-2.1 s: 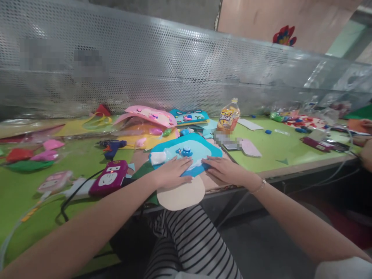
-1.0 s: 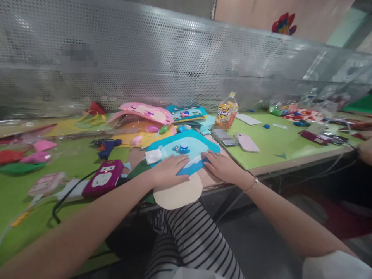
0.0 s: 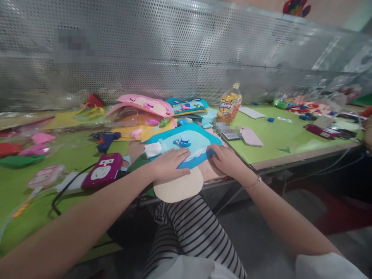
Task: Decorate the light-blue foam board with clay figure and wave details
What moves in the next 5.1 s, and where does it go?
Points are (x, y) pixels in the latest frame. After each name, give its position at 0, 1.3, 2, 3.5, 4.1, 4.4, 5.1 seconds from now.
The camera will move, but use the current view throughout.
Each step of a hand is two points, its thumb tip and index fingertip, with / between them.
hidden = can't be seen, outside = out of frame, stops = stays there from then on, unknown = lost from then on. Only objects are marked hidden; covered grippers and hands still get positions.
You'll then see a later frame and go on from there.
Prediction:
right hand: (214, 155)/(208, 149) (200, 165)/(195, 160) (207, 162)/(202, 153) (212, 156)/(210, 153) (215, 157)/(205, 148) (212, 155)/(202, 148) (212, 155)/(203, 149)

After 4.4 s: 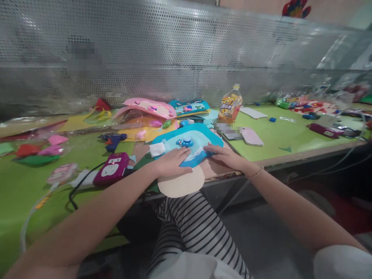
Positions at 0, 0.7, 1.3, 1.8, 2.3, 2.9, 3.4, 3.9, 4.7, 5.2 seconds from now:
white clay lump: (158, 150) (158, 150) (158, 150) (158, 150) (158, 150) (159, 142) (177, 142) (182, 147) (176, 149) (155, 146)
left hand: (194, 170)/(192, 151) (194, 170)/(192, 151) (193, 171)/(192, 151) (186, 173)/(189, 155) (187, 166)/(186, 161) (161, 149)/(161, 145) (179, 146)/(183, 135) (183, 151)/(186, 142) (181, 152)/(183, 148) (188, 163)/(191, 153)
right hand: (213, 155)/(204, 148) (213, 154)/(205, 148) (217, 155)/(208, 147) (212, 156)/(206, 147) (196, 157)/(192, 160) (186, 144)/(182, 147) (186, 141)/(180, 142) (186, 148)/(188, 150) (216, 150)/(208, 148) (214, 157)/(209, 154)

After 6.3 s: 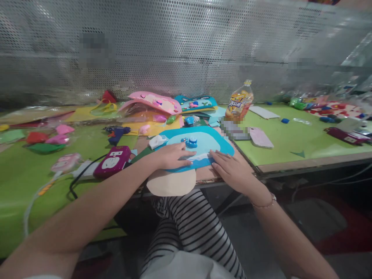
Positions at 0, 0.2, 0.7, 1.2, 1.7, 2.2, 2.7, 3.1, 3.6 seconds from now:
left hand: (192, 163)/(197, 154) (195, 163)/(197, 154) (197, 169)/(201, 153) stops
right hand: (214, 164)/(209, 152) (214, 162)/(208, 149) (211, 166)/(206, 154) (214, 165)/(212, 153) (217, 157)/(208, 146) (225, 158)/(215, 147) (219, 161)/(210, 151) (221, 162)/(210, 152) (213, 163)/(203, 155)

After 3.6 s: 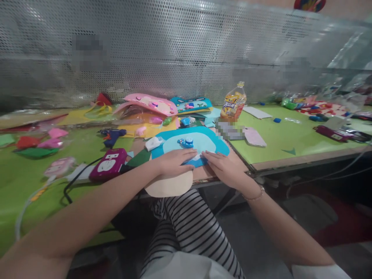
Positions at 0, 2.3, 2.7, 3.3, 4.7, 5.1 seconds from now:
white clay lump: (153, 143) (153, 143) (153, 143) (157, 140) (183, 151) (171, 141)
left hand: (194, 168)/(197, 155) (175, 150)/(185, 150) (176, 151)/(185, 152) (160, 142)/(157, 138) (185, 156)/(189, 148) (173, 144)/(172, 139)

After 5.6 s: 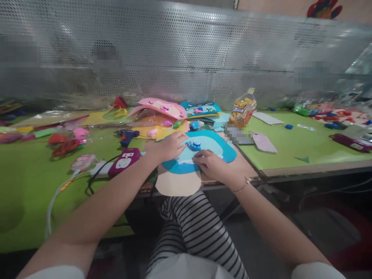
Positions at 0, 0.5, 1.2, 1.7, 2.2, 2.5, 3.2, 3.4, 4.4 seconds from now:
white clay lump: (181, 142) (173, 143) stops
left hand: (186, 147)/(189, 142) (196, 168)/(198, 155) (196, 170)/(197, 157) (196, 170)/(196, 156) (197, 170)/(196, 157) (196, 170)/(197, 158) (196, 171)/(196, 156) (196, 170)/(196, 156) (192, 164)/(189, 167)
right hand: (199, 163)/(193, 163) (203, 171)/(194, 164) (204, 173)/(197, 172) (208, 169)/(199, 161) (202, 172)/(192, 164) (205, 167)/(195, 156) (209, 172)/(202, 162) (207, 172)/(198, 160) (202, 171)/(197, 161)

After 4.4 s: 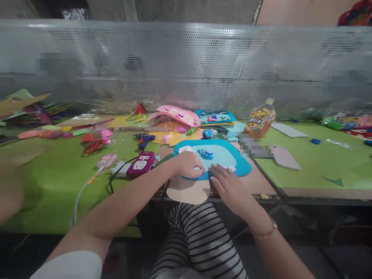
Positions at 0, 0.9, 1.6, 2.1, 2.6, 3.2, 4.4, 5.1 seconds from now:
left hand: (204, 172)/(201, 175) (196, 168)/(199, 171) (191, 166)/(196, 168) (188, 166)/(197, 165) (186, 167)/(198, 169) (198, 167)/(208, 165) (212, 170)/(209, 168) (193, 155)/(185, 148)
right hand: (214, 180)/(209, 169) (223, 174)/(216, 167) (216, 180)/(212, 168) (215, 174)/(211, 166) (216, 174)/(211, 167) (214, 176)/(211, 167) (213, 177)/(214, 164) (213, 177)/(215, 163)

